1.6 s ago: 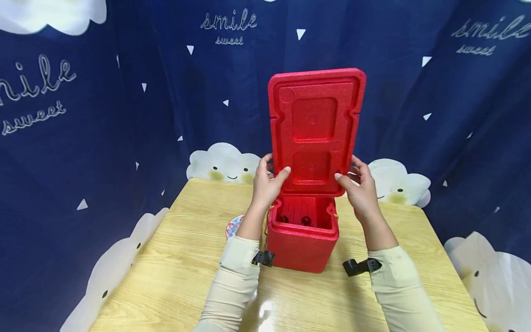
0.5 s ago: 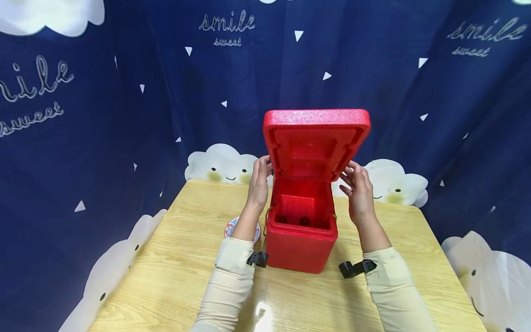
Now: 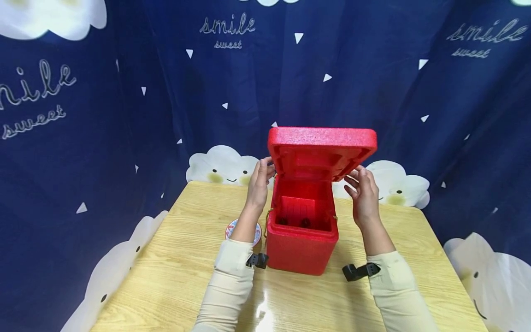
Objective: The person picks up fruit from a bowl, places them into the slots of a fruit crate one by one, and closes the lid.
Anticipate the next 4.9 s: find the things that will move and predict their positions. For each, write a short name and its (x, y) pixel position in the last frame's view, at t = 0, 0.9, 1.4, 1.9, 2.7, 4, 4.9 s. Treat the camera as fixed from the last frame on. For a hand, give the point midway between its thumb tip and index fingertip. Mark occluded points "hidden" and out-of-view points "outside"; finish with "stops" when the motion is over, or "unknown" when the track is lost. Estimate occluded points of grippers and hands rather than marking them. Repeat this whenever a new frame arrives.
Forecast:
red foam crate lid: (316, 152) (316, 174) (311, 178) (309, 183) (306, 183) (306, 187) (305, 187)
left hand: (271, 160) (269, 169) (270, 171) (272, 178) (274, 185) (281, 196) (280, 200)
right hand: (359, 167) (356, 175) (355, 180) (350, 183) (343, 192) (337, 204) (333, 206)

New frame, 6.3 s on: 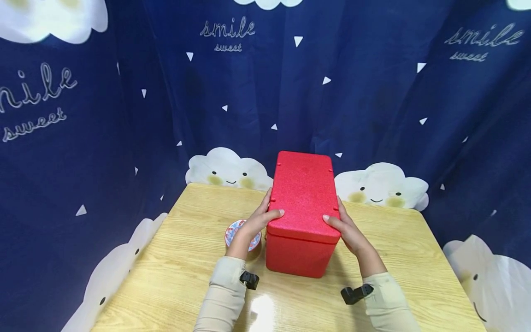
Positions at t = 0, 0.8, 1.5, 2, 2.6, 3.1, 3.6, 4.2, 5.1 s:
left hand: (279, 198) (278, 196) (280, 196) (280, 197) (283, 192) (285, 177) stops
right hand: (332, 204) (333, 203) (329, 201) (329, 202) (333, 199) (327, 183) stops

